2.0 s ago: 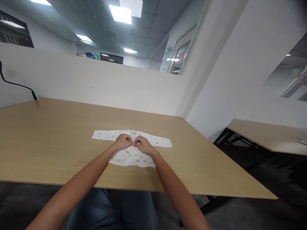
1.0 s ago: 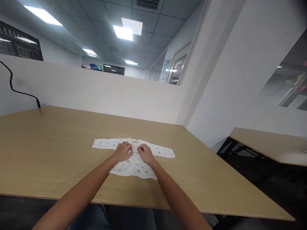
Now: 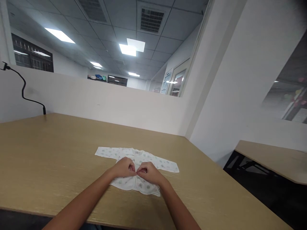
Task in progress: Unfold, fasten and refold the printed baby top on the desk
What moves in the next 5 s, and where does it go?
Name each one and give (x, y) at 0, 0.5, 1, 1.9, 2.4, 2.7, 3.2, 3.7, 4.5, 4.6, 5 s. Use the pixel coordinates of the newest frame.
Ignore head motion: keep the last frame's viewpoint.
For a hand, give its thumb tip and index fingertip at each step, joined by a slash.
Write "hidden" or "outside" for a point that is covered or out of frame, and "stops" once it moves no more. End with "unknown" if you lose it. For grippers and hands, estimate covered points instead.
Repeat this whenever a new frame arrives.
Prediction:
left hand: (134, 173)/(134, 174) (134, 174)/(135, 174) (134, 173)/(136, 173) (131, 174)/(134, 174) (131, 174)/(132, 173) (132, 174)/(133, 173) (132, 173)/(134, 173) (133, 172)/(133, 172) (135, 171)/(132, 172) (136, 169)/(131, 172) (138, 167)/(130, 172)
right hand: (140, 174)/(137, 175) (139, 175)/(137, 175) (138, 175)/(137, 175) (138, 174)/(137, 174) (138, 170)/(139, 173) (136, 172)/(138, 173) (141, 166)/(142, 170) (141, 166)/(143, 170) (141, 166)/(141, 170) (141, 166)/(141, 169) (140, 166)/(143, 171)

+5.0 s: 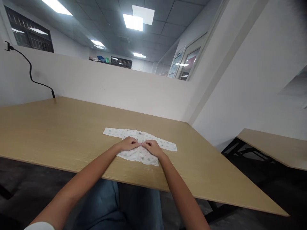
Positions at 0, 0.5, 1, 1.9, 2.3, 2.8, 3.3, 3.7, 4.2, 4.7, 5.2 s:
left hand: (141, 144)/(134, 148) (141, 144)/(135, 148) (141, 144)/(134, 148) (141, 145)/(133, 147) (140, 145)/(133, 147) (140, 146)/(134, 148) (139, 147)/(136, 148) (121, 130)/(122, 130) (111, 131)/(110, 130) (111, 128)/(110, 130) (112, 127)/(111, 127)
right hand: (142, 144)/(145, 148) (142, 144)/(145, 149) (142, 144)/(145, 149) (141, 145)/(143, 149) (141, 145)/(143, 149) (141, 146)/(143, 149) (141, 146)/(143, 149) (154, 139)/(153, 139) (167, 143)/(166, 141) (171, 146)/(170, 146) (174, 145)/(175, 146)

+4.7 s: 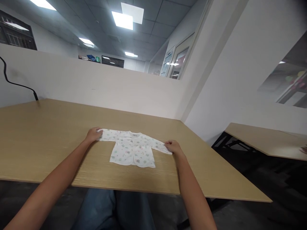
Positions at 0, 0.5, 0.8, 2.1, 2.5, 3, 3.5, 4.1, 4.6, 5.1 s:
white printed baby top: (133, 148) (134, 148) (134, 136) (134, 143) stops
left hand: (102, 131)/(102, 132) (103, 129)/(103, 130) (105, 114)/(104, 115) (97, 128)/(98, 130) (100, 139)/(98, 137) (117, 130)/(121, 122) (117, 134)/(117, 132) (116, 136)/(117, 135) (116, 138)/(117, 138) (113, 136)/(113, 137)
right hand: (165, 145)/(165, 144) (168, 144)/(169, 145) (171, 127)/(171, 128) (171, 137)/(170, 140) (167, 148)/(167, 146) (167, 147)/(168, 146) (170, 144)/(168, 141) (150, 136)/(148, 133) (150, 143)/(148, 143) (152, 143)/(148, 142)

